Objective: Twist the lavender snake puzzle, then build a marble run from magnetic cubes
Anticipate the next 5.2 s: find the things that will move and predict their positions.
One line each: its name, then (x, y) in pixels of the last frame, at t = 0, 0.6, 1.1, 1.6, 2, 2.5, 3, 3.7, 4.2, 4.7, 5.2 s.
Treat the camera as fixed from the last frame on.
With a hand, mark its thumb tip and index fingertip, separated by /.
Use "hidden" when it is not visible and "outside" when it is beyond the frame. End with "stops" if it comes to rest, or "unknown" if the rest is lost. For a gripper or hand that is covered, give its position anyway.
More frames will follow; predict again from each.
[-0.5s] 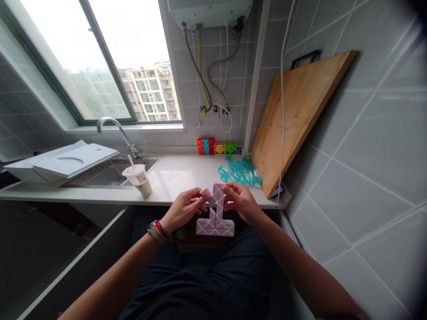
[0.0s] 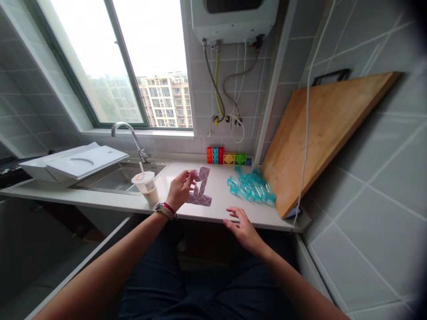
lavender snake puzzle: (199, 189) (196, 169) (196, 170) (196, 171) (196, 171) (195, 164) (195, 157) stops
single orange magnetic cube: (209, 149) (209, 149) (209, 149) (209, 149) (209, 149) (209, 149) (209, 149) (209, 149) (209, 152) (203, 160) (195, 156)
orange two-cube magnetic block: (209, 158) (209, 158) (209, 158) (209, 158) (209, 158) (209, 158) (209, 158) (209, 158) (209, 160) (201, 168) (198, 163)
teal magnetic cube: (216, 150) (216, 150) (216, 150) (216, 150) (216, 150) (216, 150) (216, 150) (216, 150) (216, 151) (209, 157) (210, 159)
row of multicolored magnetic cubes: (228, 158) (228, 158) (228, 158) (228, 158) (228, 158) (228, 158) (228, 158) (228, 158) (227, 159) (221, 164) (219, 165)
left hand: (196, 174)/(196, 176) (192, 163)/(192, 163) (190, 173)/(186, 164) (188, 172)/(184, 164) (181, 171)/(182, 170) (184, 171)/(186, 171) (188, 171)/(190, 171) (194, 172)/(198, 172) (194, 172)/(198, 172) (203, 169)/(197, 160) (198, 158)/(196, 155)
right hand: (226, 221)/(226, 211) (212, 193)/(211, 195) (217, 186)/(216, 185) (213, 192)/(211, 193) (198, 165)/(198, 159) (195, 156)/(197, 156) (195, 150)/(196, 150) (217, 150)/(216, 145) (218, 154)/(215, 151) (216, 161)/(210, 157) (211, 164)/(208, 158)

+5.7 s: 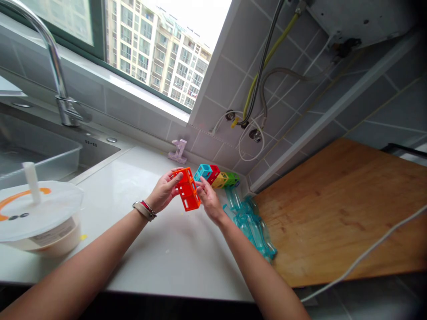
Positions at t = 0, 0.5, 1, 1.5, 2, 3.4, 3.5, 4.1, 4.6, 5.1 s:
single orange magnetic cube: (179, 176) (184, 179) (198, 198) (206, 219) (206, 219) (205, 220) (202, 215) stops
orange two-cube magnetic block: (190, 196) (198, 208) (204, 193) stops
clear teal curved track piece: hidden hidden hidden (224, 208) (189, 198) (162, 195) stops
clear teal curved track piece: hidden hidden hidden (230, 227) (220, 204) (226, 208) (226, 208) (213, 214) stops
left hand: (184, 174)/(185, 172) (187, 183)/(182, 172) (195, 204)/(200, 191) (203, 228)/(207, 206) (198, 190)/(197, 187) (205, 230)/(215, 213) (204, 222)/(209, 212) (203, 222)/(204, 210) (205, 222)/(204, 206) (205, 217)/(201, 208)
right hand: (196, 189)/(201, 173) (196, 217)/(194, 198) (220, 196)/(221, 192) (224, 212)/(226, 204) (220, 205)/(220, 195) (228, 208)/(229, 200) (228, 208)/(228, 200) (212, 218)/(213, 204) (219, 209)/(215, 205) (230, 205)/(221, 205)

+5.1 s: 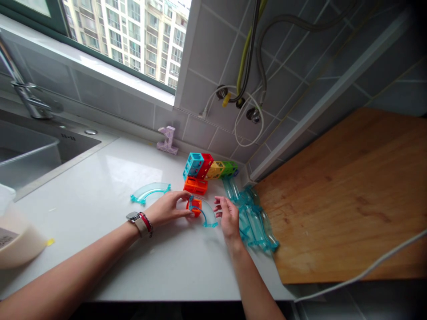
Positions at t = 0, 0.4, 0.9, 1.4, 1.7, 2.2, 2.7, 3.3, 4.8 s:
teal magnetic cube: (195, 159) (195, 159) (195, 159) (192, 159) (186, 148) (200, 251) (214, 246) (216, 226) (214, 222)
left hand: (195, 213)/(192, 202) (194, 211)/(195, 187) (201, 168)/(192, 150) (200, 161)/(195, 154) (195, 154)/(187, 143) (201, 264)/(206, 228) (194, 224)/(205, 193) (204, 217)/(202, 201) (198, 226)/(198, 202)
right hand: (223, 198)/(215, 199) (223, 198)/(216, 198) (220, 192)/(218, 191) (197, 171)/(198, 152) (195, 172)/(202, 147) (197, 275)/(208, 241) (206, 256)/(221, 243) (208, 237)/(219, 227) (209, 233)/(222, 214)

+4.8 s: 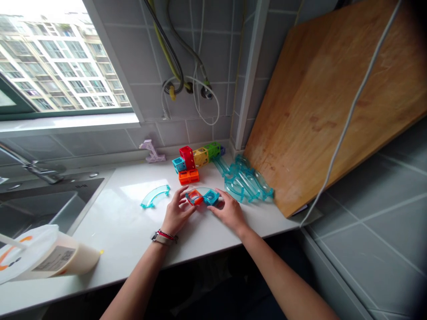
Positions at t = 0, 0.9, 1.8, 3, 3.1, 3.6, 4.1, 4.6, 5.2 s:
single orange magnetic cube: (194, 198) (184, 196) stops
teal magnetic cube: (211, 198) (191, 208) stops
green magnetic cube: hidden hidden hidden (224, 138) (224, 140) (212, 148) (214, 185) (209, 188) (205, 186)
green magnetic cube: hidden hidden hidden (217, 141) (218, 145) (197, 149) (164, 150) (171, 168) (169, 169)
purple-blue magnetic cube: (222, 150) (222, 150) hidden (222, 149) (223, 152) (200, 166) hidden hidden (162, 176)
clear teal curved track piece: (202, 190) (191, 197) stops
left hand: (196, 206)/(189, 188) (178, 199)/(176, 189) (187, 165)/(180, 148) (186, 164)/(176, 147) (186, 159)/(175, 143) (203, 154)/(197, 134) (169, 154)/(165, 143) (172, 169)/(166, 157) (172, 199)/(172, 196)
right hand: (209, 207)/(215, 189) (211, 195)/(210, 195) (220, 147)/(212, 139) (220, 138)/(224, 135) (220, 140)/(224, 137) (207, 146)/(213, 143) (213, 181)/(217, 181) (210, 188)/(211, 185) (207, 191)/(205, 183)

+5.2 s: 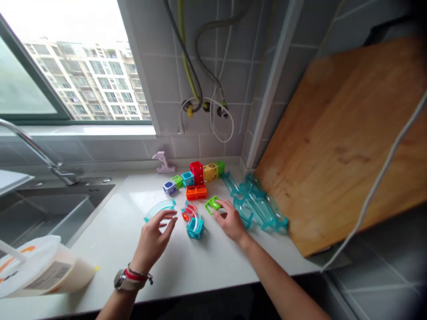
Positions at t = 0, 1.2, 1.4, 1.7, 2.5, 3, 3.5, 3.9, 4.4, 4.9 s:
left hand: (179, 218)/(179, 214) (237, 296)/(232, 287) (232, 295)/(232, 291) (235, 291)/(230, 290) (239, 292)/(233, 284) (238, 287)/(232, 283) (237, 297)/(233, 280) (240, 310)/(234, 273) (231, 310)/(227, 274) (224, 271)/(223, 274)
right hand: (215, 212)/(214, 202) outside/(214, 310) outside/(200, 314) outside/(206, 314) outside/(200, 312) outside/(202, 304) outside/(191, 288) outside/(188, 288) outside/(186, 290) (224, 264)/(221, 246)

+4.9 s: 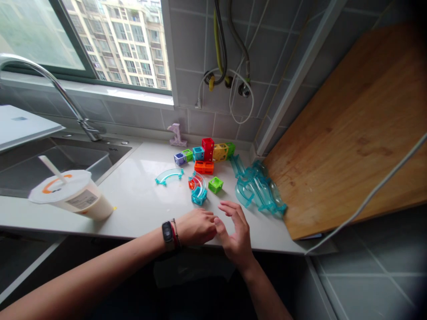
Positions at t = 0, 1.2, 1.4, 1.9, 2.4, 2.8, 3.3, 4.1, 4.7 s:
single orange magnetic cube: (194, 183) (198, 181) (197, 180) (203, 181) (203, 179) (207, 176) (221, 167) (189, 145) (189, 144)
teal magnetic cube: (199, 196) (201, 194) (202, 193) (201, 194) (199, 191) (201, 190) (207, 171) (174, 146) (174, 147)
green magnetic cube: (216, 186) (216, 187) (216, 188) (211, 190) (210, 187) (213, 186) (218, 176) (186, 155) (186, 154)
clear teal curved track piece: (201, 185) (203, 183) (203, 182) (207, 179) (207, 177) (209, 174) (214, 163) (181, 144) (180, 144)
left hand: (217, 232)/(216, 234) (196, 197)/(193, 171) (196, 197)/(194, 173) (194, 195)/(194, 174) (192, 190)/(193, 188) (193, 189)/(193, 185) (198, 182)/(201, 182) (180, 153)/(185, 153) (179, 154)/(184, 154)
right hand: (219, 222)/(219, 209) (220, 191)/(220, 181) (221, 191)/(220, 182) (217, 192)/(214, 189) (216, 191)/(214, 189) (217, 189)/(215, 190) (217, 183)/(217, 185) (208, 169)/(208, 160) (232, 145)/(227, 138)

